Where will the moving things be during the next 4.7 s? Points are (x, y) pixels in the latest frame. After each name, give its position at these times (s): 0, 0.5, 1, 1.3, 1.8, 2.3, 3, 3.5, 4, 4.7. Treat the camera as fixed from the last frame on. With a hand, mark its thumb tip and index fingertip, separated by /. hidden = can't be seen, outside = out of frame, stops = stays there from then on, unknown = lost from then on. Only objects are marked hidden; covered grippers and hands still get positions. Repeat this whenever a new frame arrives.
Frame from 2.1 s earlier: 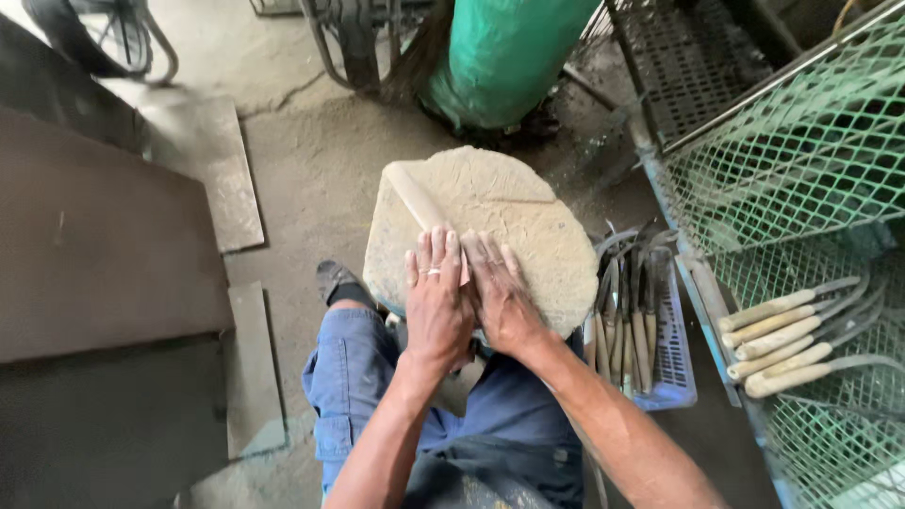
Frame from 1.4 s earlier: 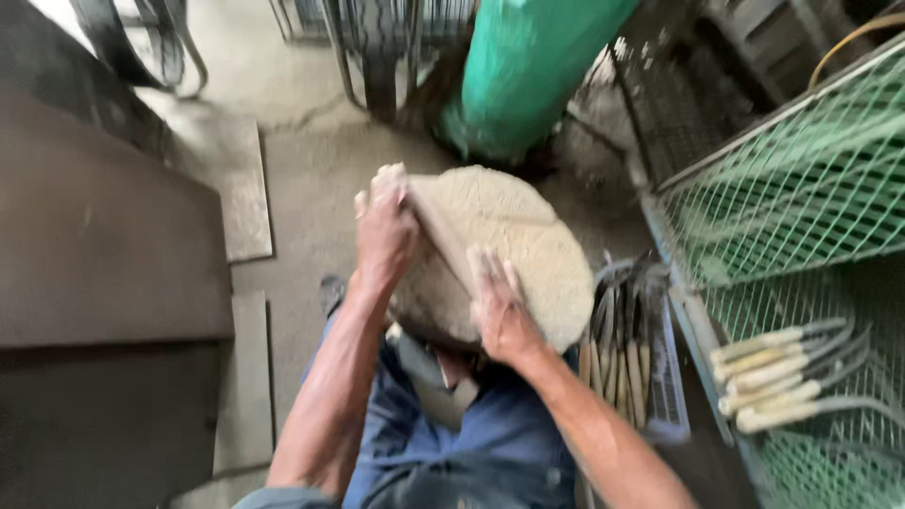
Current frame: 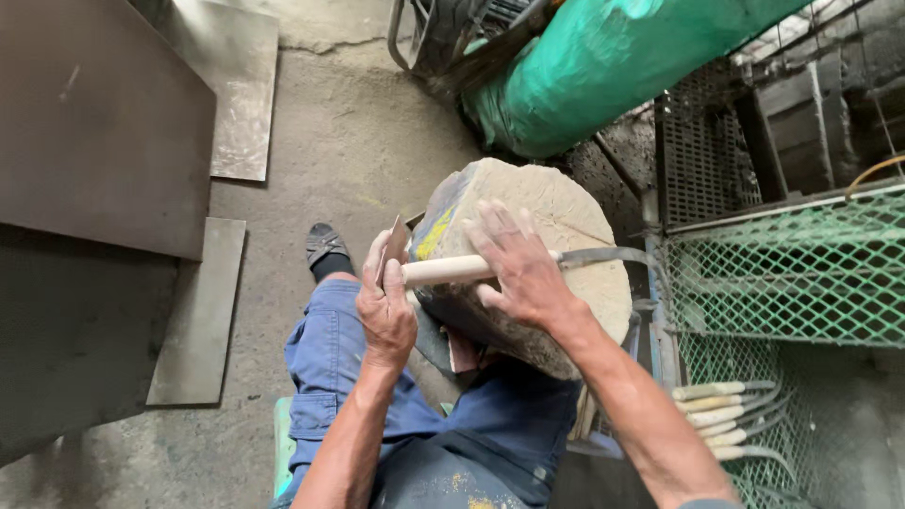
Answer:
sickle with pale wooden handle: (549, 260) (558, 262) (556, 273) (555, 276) (560, 272) (570, 279) (571, 277) (569, 271) stops
small piece of sandpaper: (393, 250) (407, 245) (434, 255) (437, 246) (433, 255) (429, 249) (435, 244) (437, 233) (439, 233) (448, 220)
left hand: (394, 257)/(387, 227) (420, 257)/(413, 226) (450, 256)/(433, 221) (450, 257)/(435, 221) (446, 257)/(435, 223) (440, 265)/(426, 229) (450, 242)/(437, 209) (441, 245)/(439, 213) (443, 245)/(438, 212) (449, 242)/(446, 207)
right hand: (483, 295)/(469, 225) (474, 272)/(458, 208) (467, 260)/(466, 201) (466, 259)/(465, 199) (471, 269)/(462, 208) (463, 258)/(466, 200) (460, 257)/(467, 229) (457, 253)/(468, 234) stops

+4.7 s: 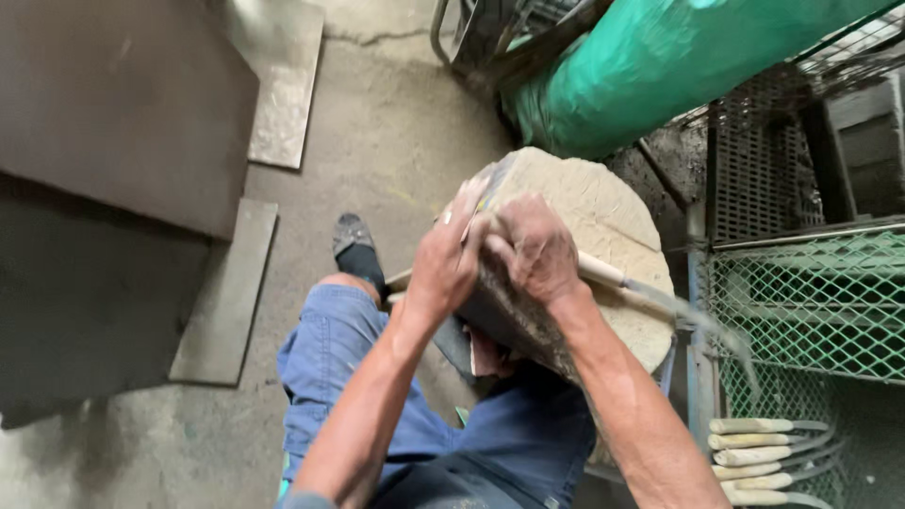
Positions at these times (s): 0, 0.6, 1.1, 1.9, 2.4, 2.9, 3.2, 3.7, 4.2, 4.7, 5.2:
sickle with pale wooden handle: (601, 270) (594, 265) (592, 263) (596, 266) (596, 264) (595, 267) (597, 269) (598, 271) (598, 270) (603, 276) (588, 256)
small piece of sandpaper: (477, 206) (451, 258) (462, 237) (467, 223) (470, 238) (469, 219) (471, 221) (479, 235) (471, 221) (449, 228) (463, 229)
left hand: (475, 230)/(475, 193) (464, 267)/(454, 232) (460, 265)/(455, 215) (460, 264)/(460, 208) (459, 254)/(461, 203) (461, 251)/(464, 200) (465, 256)/(468, 205) (475, 268)/(462, 209) (466, 250)/(469, 204) (447, 245)/(446, 198) (461, 263)/(453, 210)
right hand: (489, 241)/(503, 224) (493, 243)/(494, 219) (488, 244)/(499, 216) (494, 243)/(500, 218) (492, 245)/(498, 219) (495, 241)/(502, 219) (496, 238)/(508, 220) (498, 240)/(507, 219) (498, 241)/(506, 219) (503, 232)/(509, 206) (496, 226)/(499, 195)

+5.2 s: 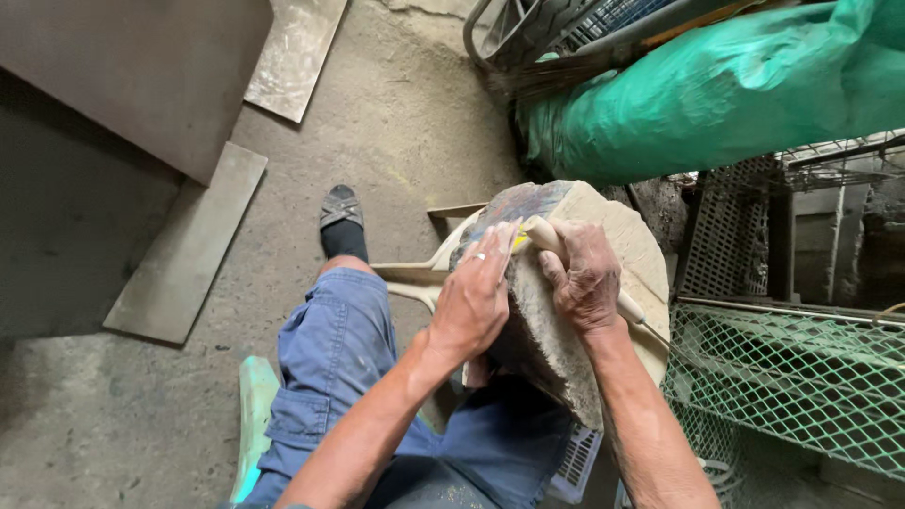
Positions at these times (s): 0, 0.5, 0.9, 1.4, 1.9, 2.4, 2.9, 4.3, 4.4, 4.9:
sickle with pale wooden handle: (628, 304) (633, 302) (636, 305) (635, 302) (635, 307) (632, 303) (631, 342) (616, 339) stops
small piece of sandpaper: (506, 247) (526, 238) (528, 241) (524, 225) (532, 230) (527, 236) (520, 277) (505, 277) stops
left hand: (494, 281)/(502, 226) (508, 264)/(529, 209) (512, 258)/(528, 205) (511, 256)/(523, 209) (516, 248)/(534, 194) (510, 267)/(528, 217) (506, 302)/(524, 255) (496, 291)/(516, 242) (497, 283)/(515, 232) (496, 293)/(508, 242)
right hand: (539, 252)/(551, 222) (544, 251)/(556, 229) (544, 249)/(553, 225) (543, 250)/(553, 225) (544, 250)/(554, 226) (544, 251)/(554, 228) (538, 294)/(548, 267) (526, 284)/(530, 245) stops

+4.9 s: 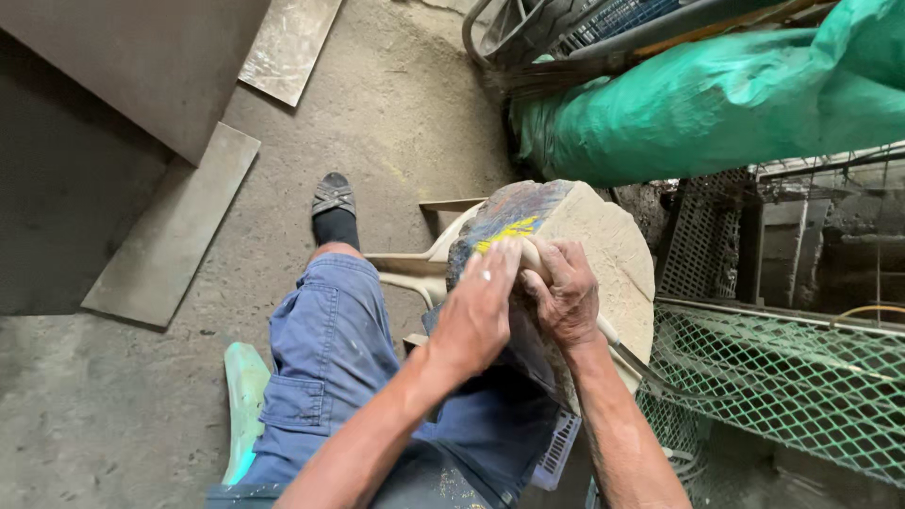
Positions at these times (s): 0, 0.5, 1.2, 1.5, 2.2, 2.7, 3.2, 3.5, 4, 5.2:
small piece of sandpaper: (509, 263) (506, 248) (510, 271) (513, 241) (498, 258) (467, 229) (510, 273) (493, 235) (479, 247) (460, 257)
left hand: (498, 284)/(513, 236) (499, 274)/(518, 226) (485, 313)/(510, 264) (503, 265)/(531, 221) (469, 302)/(499, 249) (456, 256)/(475, 209) (487, 304)/(513, 258) (474, 267)/(502, 214) (466, 279)/(494, 228) (453, 279)/(468, 239)
right hand: (523, 273)/(530, 236) (525, 274)/(532, 238) (521, 277)/(528, 243) (524, 277)/(532, 243) (522, 279)/(530, 244) (517, 285)/(521, 259) (521, 289)/(530, 259) (518, 286)/(528, 258) (516, 285)/(527, 256) (530, 247)/(544, 234)

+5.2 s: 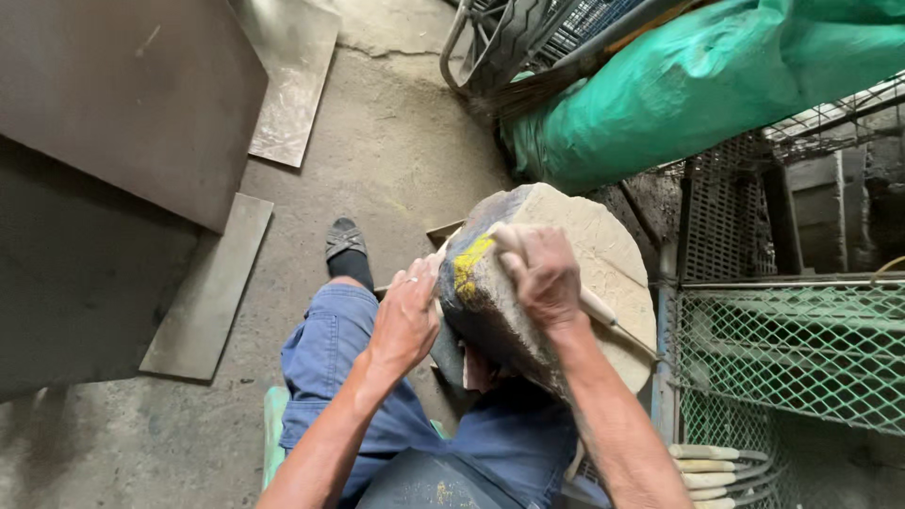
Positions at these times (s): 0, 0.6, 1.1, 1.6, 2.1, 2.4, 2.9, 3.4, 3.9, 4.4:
small piece of sandpaper: (431, 273) (443, 284) (476, 287) (476, 283) (474, 278) (449, 262) (419, 292) (417, 307) (461, 281) (476, 265)
left hand: (429, 294)/(436, 255) (428, 320)/(445, 272) (464, 332)/(478, 278) (458, 325)/(480, 273) (461, 315)/(477, 272) (442, 294)/(457, 248) (413, 318)/(427, 279) (408, 335)/(417, 295) (444, 320)/(464, 269) (458, 303)/(479, 252)
right hand: (499, 253)/(512, 238) (502, 297)/(498, 261) (497, 295)/(498, 261) (498, 296)/(500, 263) (499, 295)/(500, 263) (500, 298)/(500, 264) (502, 298)/(501, 263) (513, 296)/(507, 260) (501, 292)/(497, 251) (498, 291)/(495, 248)

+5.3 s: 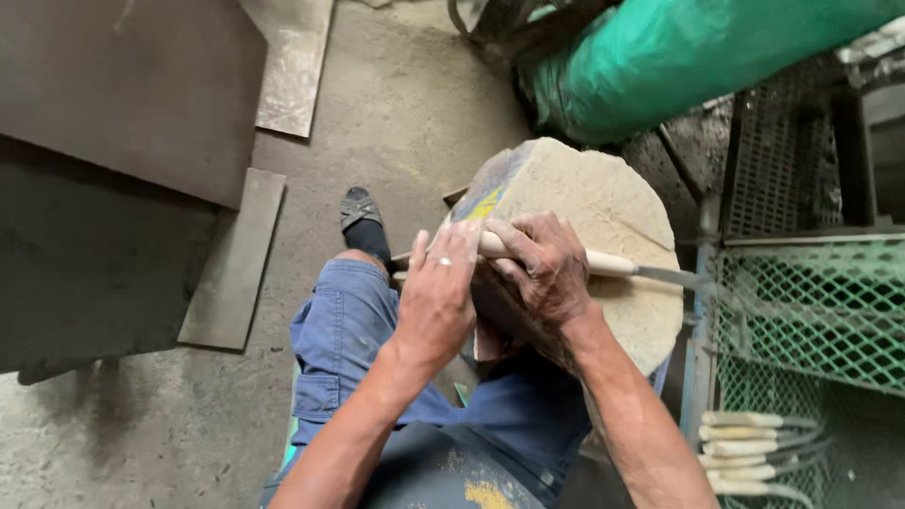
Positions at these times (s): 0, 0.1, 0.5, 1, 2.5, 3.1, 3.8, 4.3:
small piece of sandpaper: (468, 240) (450, 232) (450, 235) (441, 255) (439, 291) (445, 298) (439, 308) (434, 313)
left hand: (452, 274)/(467, 220) (448, 269)/(459, 220) (445, 273)/(460, 235) (432, 297)/(439, 242) (428, 325)/(444, 279) (440, 342)/(455, 291) (430, 349)/(443, 297) (421, 357)/(434, 304)
right hand: (500, 264)/(491, 223) (496, 268)/(490, 226) (498, 264)/(489, 226) (499, 273)/(489, 234) (499, 273)/(490, 236) (500, 273)/(493, 233) (503, 244)/(505, 207) (506, 278)/(497, 240)

